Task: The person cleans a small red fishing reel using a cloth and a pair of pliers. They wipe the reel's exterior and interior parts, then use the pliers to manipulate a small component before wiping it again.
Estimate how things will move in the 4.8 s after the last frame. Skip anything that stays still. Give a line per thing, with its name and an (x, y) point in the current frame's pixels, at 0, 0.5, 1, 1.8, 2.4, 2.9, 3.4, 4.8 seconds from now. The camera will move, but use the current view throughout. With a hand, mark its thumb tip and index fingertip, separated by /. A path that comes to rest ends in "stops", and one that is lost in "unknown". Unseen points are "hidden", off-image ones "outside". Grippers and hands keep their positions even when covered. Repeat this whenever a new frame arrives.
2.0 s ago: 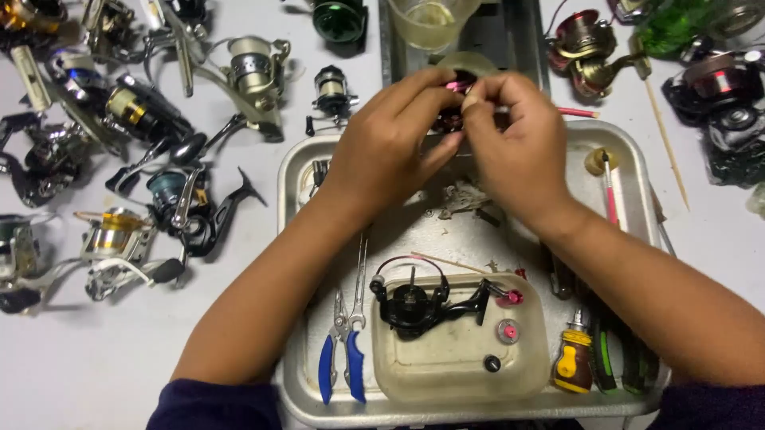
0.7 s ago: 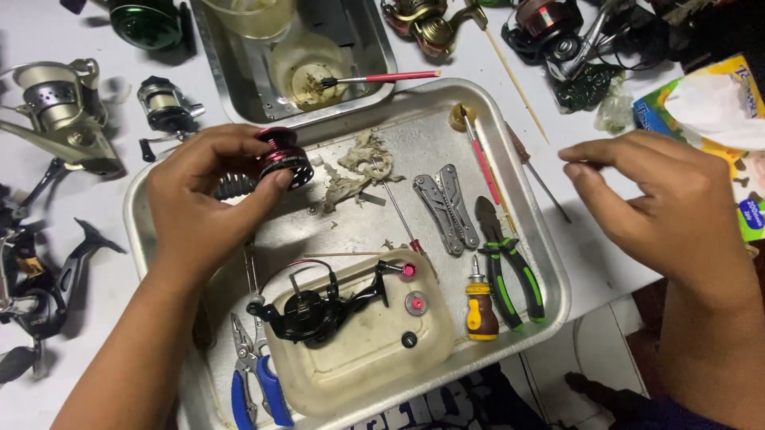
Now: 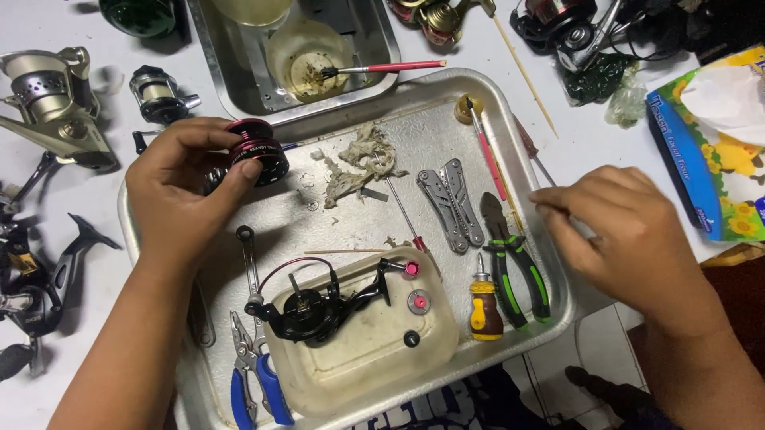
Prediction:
red and black reel spool: (257, 153) (194, 125) (137, 121) (138, 125) (182, 149) (221, 160) (222, 145) (254, 166)
blue-handled pliers: (251, 370) (251, 370) (251, 370) (205, 384) (395, 109) (396, 154) (390, 149) (386, 158)
left hand: (252, 160)/(232, 142) (166, 135)/(145, 89) (94, 117)/(131, 70) (108, 120)/(130, 80) (213, 171)/(181, 95) (256, 189)/(230, 105) (242, 165)/(220, 87) (251, 172)/(255, 123)
right hand: (546, 211)/(536, 203) (503, 228)/(494, 225) (275, 295)/(275, 290) outside (440, 87)/(401, 89) (404, 150)/(387, 166) (377, 171)/(382, 166) (388, 175)/(377, 149)

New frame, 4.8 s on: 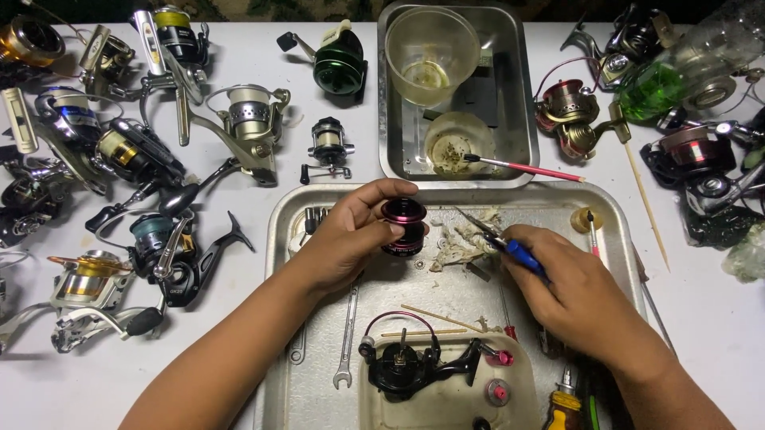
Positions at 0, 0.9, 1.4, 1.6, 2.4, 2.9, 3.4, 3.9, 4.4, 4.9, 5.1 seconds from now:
red and black reel spool: (404, 227) (417, 242) (417, 248) (418, 251) (413, 248) (410, 243) (405, 237) (411, 249) stops
blue-handled pliers: (507, 247) (491, 266) (488, 282) (487, 285) (477, 288) (476, 287) (480, 295) (475, 296) stops
left hand: (402, 232)/(414, 192) (415, 244)/(429, 211) (413, 247)/(438, 220) (412, 249)/(445, 220) (409, 247)/(441, 210) (407, 244)/(437, 207) (402, 235)/(430, 198) (407, 250)/(439, 205) (404, 243)/(437, 204) stops
right hand: (511, 267)/(506, 240) (502, 284)/(469, 243) (498, 295)/(463, 275) (494, 300)/(486, 308) (488, 302)/(484, 309) (486, 299)/(476, 300) (493, 312)/(479, 316) (490, 309)/(463, 298) (484, 308)/(463, 298) (481, 309)/(464, 304) (480, 304)/(463, 300)

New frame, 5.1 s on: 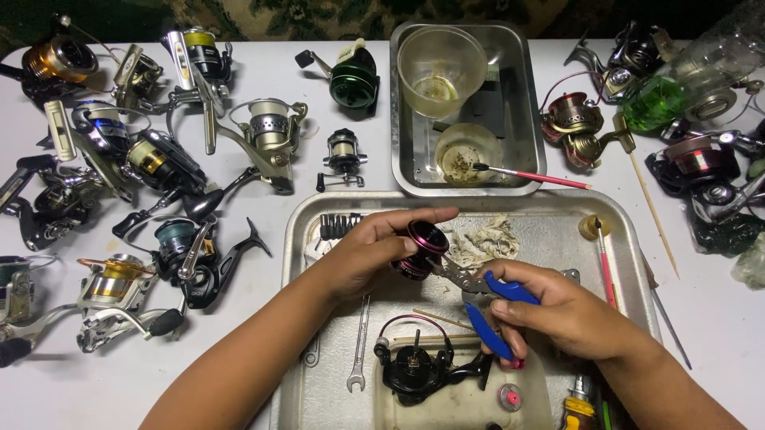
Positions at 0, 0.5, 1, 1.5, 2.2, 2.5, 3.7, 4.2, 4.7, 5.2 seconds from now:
red and black reel spool: (422, 250) (417, 244) (416, 245) (416, 248) (418, 246) (421, 246) (439, 276) (390, 392) (399, 205) (421, 213)
blue-handled pliers: (483, 295) (474, 294) (468, 293) (463, 296) (469, 290) (477, 286) (507, 302) (559, 380) (593, 270) (629, 259)
left hand: (418, 243)/(450, 212) (414, 240)/(446, 211) (416, 244)/(444, 211) (412, 252)/(443, 216) (419, 248)/(443, 216) (423, 249)/(444, 221) (441, 257)/(439, 258) outside/(391, 384) (403, 179)/(397, 184) (441, 202)/(438, 193)
right hand: (493, 305)/(476, 302) (487, 306)/(463, 292) (483, 307)/(458, 292) (474, 308)/(452, 296) (478, 307)/(461, 280) (486, 303)/(472, 274) (490, 319)/(494, 300) (594, 385)/(563, 346) (598, 295)/(592, 267) (615, 276)/(598, 238)

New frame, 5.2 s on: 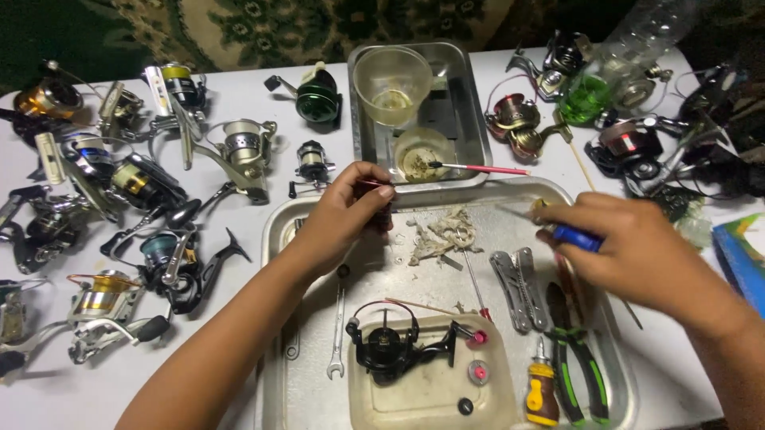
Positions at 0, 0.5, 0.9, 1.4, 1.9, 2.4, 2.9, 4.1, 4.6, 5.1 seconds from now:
red and black reel spool: (375, 204) (363, 214) (357, 212) (349, 207) (329, 196) (333, 198) (334, 200) (296, 170) (294, 160) (396, 168)
blue-handled pliers: (559, 229) (589, 141) (499, 70) (481, 131) (474, 229) (500, 226) (514, 225) (340, 288) (356, 293) (356, 293)
left hand: (391, 192)/(390, 187) (377, 205)/(376, 200) (375, 204)/(374, 199) (366, 198)/(365, 192) (339, 178)/(336, 175) (343, 182)/(339, 178) (344, 183)/(342, 179) (270, 162)/(287, 138) (279, 144)/(286, 152) (389, 141)/(396, 153)
right hand: (549, 245)/(533, 214) (577, 154)/(570, 122) (502, 88)/(508, 78) (474, 153)/(482, 140) (488, 239)/(490, 226) (504, 243)/(519, 236) (547, 238)/(532, 237) (362, 284)/(327, 280) (391, 245)/(383, 236) (461, 219)/(460, 209)

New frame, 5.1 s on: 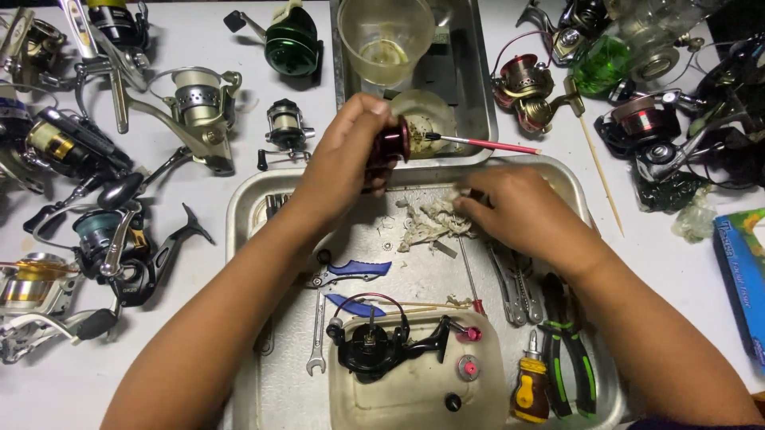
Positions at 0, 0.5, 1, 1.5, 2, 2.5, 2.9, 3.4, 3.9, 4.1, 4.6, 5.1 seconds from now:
red and black reel spool: (388, 142) (348, 150) (347, 153) (375, 174) (388, 187) (388, 181) (387, 182) (390, 193) (387, 201) (389, 199) (383, 195) (389, 187)
dirty crumpled white cloth: (433, 221) (417, 221) (486, 204) (367, 177) (383, 202) (410, 216) (380, 209) (421, 219) (419, 214) (420, 214) (415, 224) (420, 210)
left hand: (382, 108)/(389, 122) (323, 108)/(346, 129) (319, 115)/(342, 131) (360, 142)/(369, 157) (371, 155)/(384, 168) (372, 163)/(381, 164) (373, 166)/(382, 164) (374, 173)/(386, 169) (356, 169)/(377, 167) (360, 180)/(380, 169) (372, 199)/(385, 175) (365, 171)/(385, 138)
right hand: (458, 201)/(458, 189) (425, 247)/(423, 230) (516, 197)/(500, 184) (394, 168)/(380, 161) (380, 212)/(387, 194) (385, 208)/(390, 202) (382, 214)/(386, 213) (398, 207)/(403, 210) (380, 227)/(393, 180) (385, 230)/(397, 185) (390, 233)/(402, 210) (399, 217)/(403, 210)

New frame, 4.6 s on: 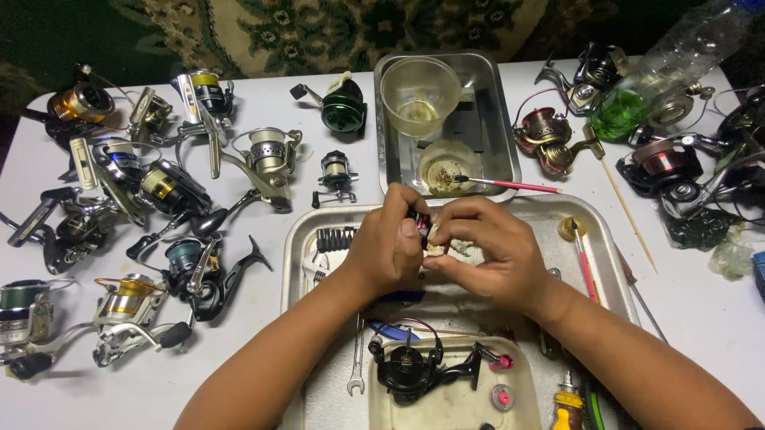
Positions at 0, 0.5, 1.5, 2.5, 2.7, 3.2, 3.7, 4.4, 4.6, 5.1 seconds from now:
red and black reel spool: (421, 228) (425, 221) (435, 230) (435, 233) (437, 247) (440, 225) (445, 229) (443, 220) (441, 223) (435, 231)
dirty crumpled white cloth: (448, 246) (451, 237) (446, 234) (449, 254) (457, 252) (453, 240) (469, 238) (464, 219) (460, 233) (459, 246)
left hand: (411, 231)/(422, 212) (407, 208)/(422, 182) (420, 225)/(427, 203) (429, 233)/(439, 210) (424, 245)/(432, 218) (427, 210)/(437, 205) (430, 216)/(434, 204) (435, 209)/(435, 201) (422, 198)/(427, 206) (416, 206)/(429, 206)
right hand: (427, 258)/(437, 239) (434, 247)/(438, 241) (425, 262)/(440, 224) (438, 262)/(449, 252) (428, 278)/(452, 241) (437, 252)/(445, 249) (431, 252)/(444, 216) (431, 235)/(441, 206) (425, 252)/(443, 216) (424, 258)/(434, 230)

